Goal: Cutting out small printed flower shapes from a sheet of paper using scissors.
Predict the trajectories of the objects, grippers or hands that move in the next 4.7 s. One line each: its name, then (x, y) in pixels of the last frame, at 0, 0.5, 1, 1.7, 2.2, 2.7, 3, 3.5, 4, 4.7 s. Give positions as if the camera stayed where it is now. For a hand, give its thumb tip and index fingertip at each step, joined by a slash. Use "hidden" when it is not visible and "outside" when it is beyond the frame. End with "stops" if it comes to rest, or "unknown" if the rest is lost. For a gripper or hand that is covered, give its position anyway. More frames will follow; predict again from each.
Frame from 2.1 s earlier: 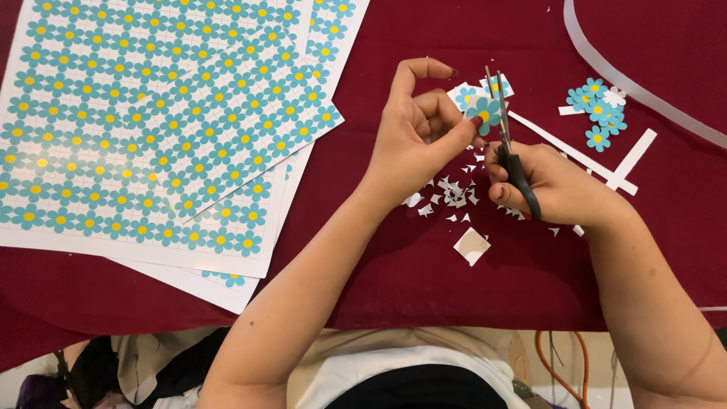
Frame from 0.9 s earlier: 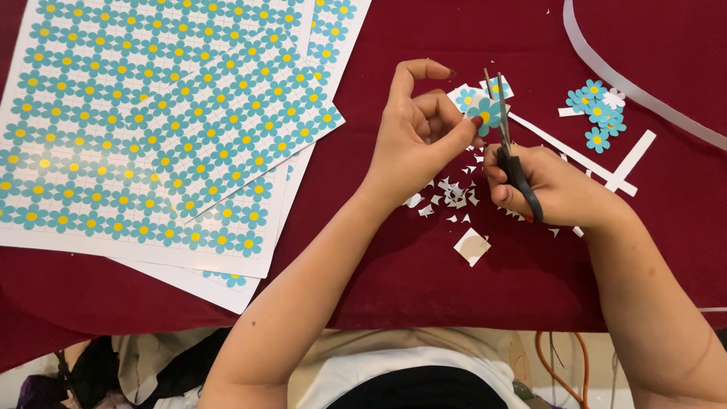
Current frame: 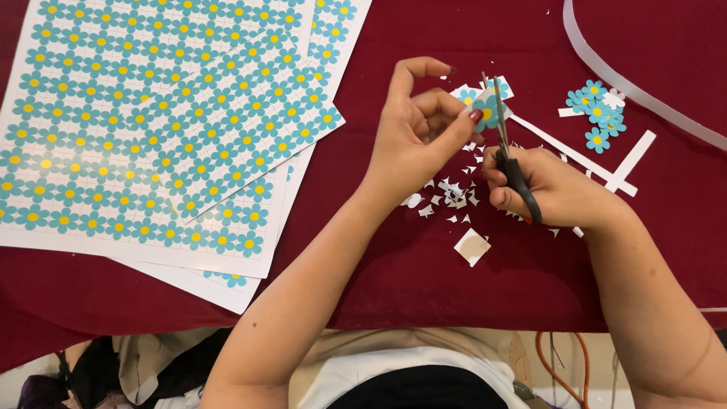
black-handled scissors: (505, 155) (504, 155) (501, 159) (500, 161) (507, 160) (505, 160) (505, 161) (500, 170) (495, 173) (495, 174)
small blue paper flower cutout: (487, 112) (486, 113) (483, 118) (481, 119) (464, 93) (480, 114) (481, 114) (474, 124) (473, 126) (477, 129)
left hand: (478, 119)/(450, 80) (477, 124)/(446, 77) (470, 127)/(439, 71) (469, 125)/(437, 69) (452, 102)/(414, 55) (471, 120)/(444, 76) (468, 122)/(467, 73) (461, 124)/(472, 82) (459, 125)/(474, 87) (464, 128)/(497, 108)
right hand: (484, 193)/(510, 192) (486, 195)/(514, 192) (486, 204)/(515, 197) (486, 205)/(512, 199) (492, 206)/(508, 202) (495, 207)/(511, 203) (497, 207)/(510, 203) (490, 220)/(507, 210) (485, 223)/(507, 209) (485, 224)/(505, 211)

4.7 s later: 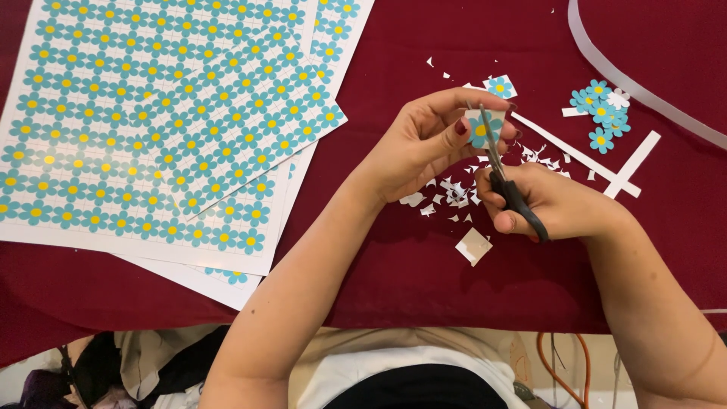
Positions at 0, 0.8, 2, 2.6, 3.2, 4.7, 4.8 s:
black-handled scissors: (500, 174) (499, 175) (498, 174) (502, 176) (579, 123) (598, 103) (597, 103)
small blue paper flower cutout: (483, 128) (482, 132) (482, 131) (452, 93) (495, 132) (475, 112) (478, 112)
left hand: (469, 127)/(503, 107) (470, 122)/(504, 112) (471, 125)/(503, 112) (449, 101)/(461, 55) (496, 134)/(502, 116) (475, 112)/(471, 108) (480, 108)/(472, 99)
right hand: (489, 224)/(509, 211) (492, 226)/(513, 211) (490, 224)/(512, 212) (488, 231)/(494, 214) (500, 154)/(555, 141) (518, 140)/(541, 127) (527, 137)/(535, 122)

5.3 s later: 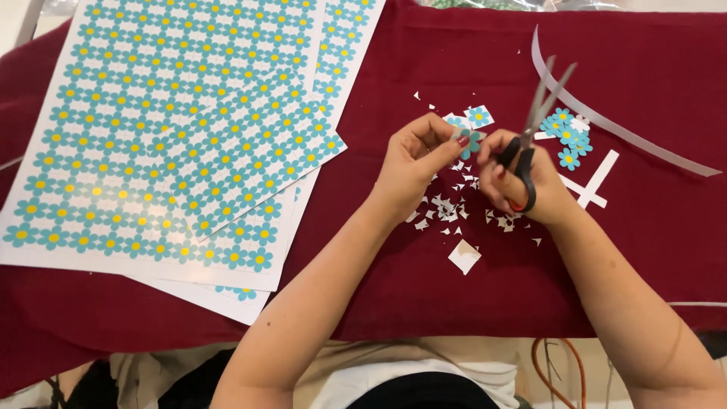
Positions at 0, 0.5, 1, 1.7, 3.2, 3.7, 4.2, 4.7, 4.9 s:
black-handled scissors: (527, 140) (545, 129) (543, 121) (493, 157) (488, 165) (488, 164) stops
small blue paper flower cutout: (468, 142) (471, 142) (464, 140) (472, 136) (478, 148) (482, 147) (481, 146) (478, 144) (476, 143)
left hand: (467, 141)/(462, 137) (466, 142)/(464, 137) (460, 136)/(454, 123) (463, 129)/(454, 131) (472, 140)/(461, 145) (477, 142)/(464, 149) (475, 141)/(462, 146) (473, 137)/(460, 140) (468, 139)/(453, 142)
right hand: (492, 168)/(481, 159) (482, 161)/(485, 151) (483, 153)/(485, 137) (483, 192)/(474, 193) (476, 209)/(479, 206) (471, 202)/(480, 205) (469, 197)/(481, 206) (469, 196)/(485, 202) (470, 195)/(486, 196)

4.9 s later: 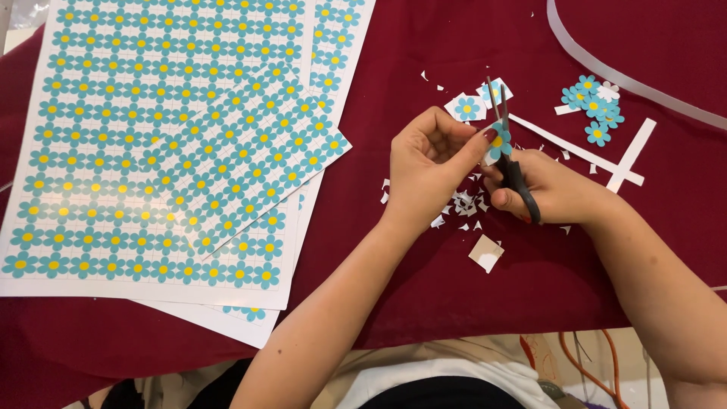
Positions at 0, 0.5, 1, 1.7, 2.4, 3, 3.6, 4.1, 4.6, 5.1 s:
black-handled scissors: (507, 155) (506, 155) (510, 152) (507, 153) (507, 155) (507, 155) (525, 130) (521, 136) stops
small blue paper flower cutout: (498, 141) (490, 141) (492, 136) (488, 135) (484, 133) (481, 130) (514, 82) (504, 95) stops
left hand: (488, 137)/(470, 142) (480, 135)/(455, 119) (483, 131)/(459, 114) (483, 142)/(458, 103) (477, 134)/(447, 97) (474, 127)/(440, 93) (505, 83)/(478, 57) (495, 101)/(467, 54) (495, 100)/(464, 59) (491, 96)/(470, 71)
right hand: (491, 197)/(509, 193) (487, 197)/(505, 189) (487, 195)/(507, 187) (489, 194)/(509, 189) (486, 196)/(511, 190) (487, 198)/(514, 190) (491, 168)/(513, 174) (507, 172)/(497, 180) (493, 173)/(516, 181) (491, 173)/(515, 180)

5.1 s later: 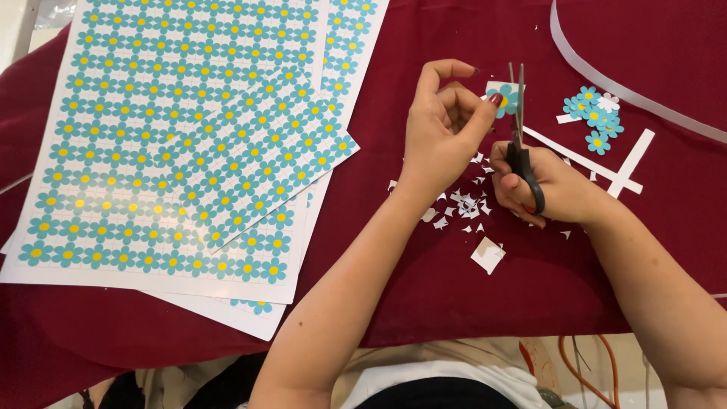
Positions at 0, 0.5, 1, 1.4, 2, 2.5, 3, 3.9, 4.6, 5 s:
black-handled scissors: (518, 141) (517, 143) (518, 147) (517, 148) (516, 152) (513, 154) (513, 154) (509, 166) stops
small blue paper flower cutout: (503, 100) (505, 101) (506, 101) (505, 100) (503, 106) (502, 107) (502, 107) (487, 101) (496, 120) (500, 119)
left hand: (493, 102)/(474, 77) (496, 102)/(469, 73) (496, 101)/(470, 77) (493, 99)/(471, 83) (487, 102)/(497, 74) (486, 101)/(502, 81) (487, 102)/(502, 82) (472, 96)/(496, 71) (485, 110)/(512, 101) (488, 118)/(516, 97)
right hand: (492, 175)/(515, 182) (494, 180)/(517, 185) (493, 187)/(517, 187) (494, 189)/(518, 188) (493, 194)/(517, 193) (492, 195)/(519, 195) (490, 196)/(518, 196) (495, 215)/(511, 204) (491, 213)/(510, 206) (502, 209)/(511, 205)

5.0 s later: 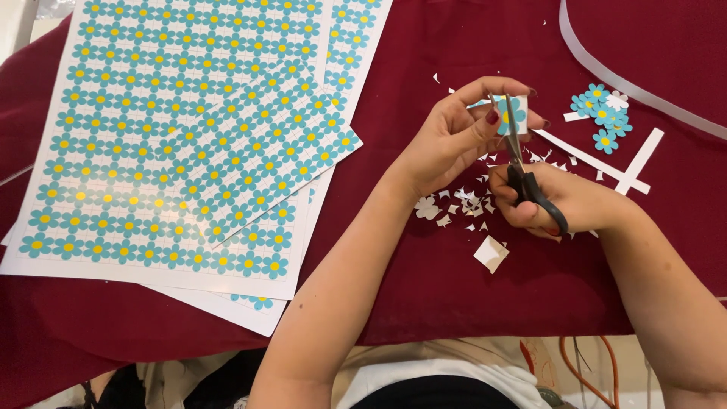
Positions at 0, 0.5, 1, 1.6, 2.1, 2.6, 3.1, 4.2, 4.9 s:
small blue paper flower cutout: (510, 116) (510, 117) (512, 121) (513, 123) (513, 123) (515, 119) (515, 116) (513, 116) (451, 79)
left hand: (499, 115)/(527, 93) (498, 115)/(527, 95) (502, 120)/(530, 106) (502, 120)/(530, 109) (503, 120)/(531, 107) (506, 123)/(529, 100) (508, 124)/(527, 95) (505, 127)/(523, 95) (451, 96)/(459, 54)

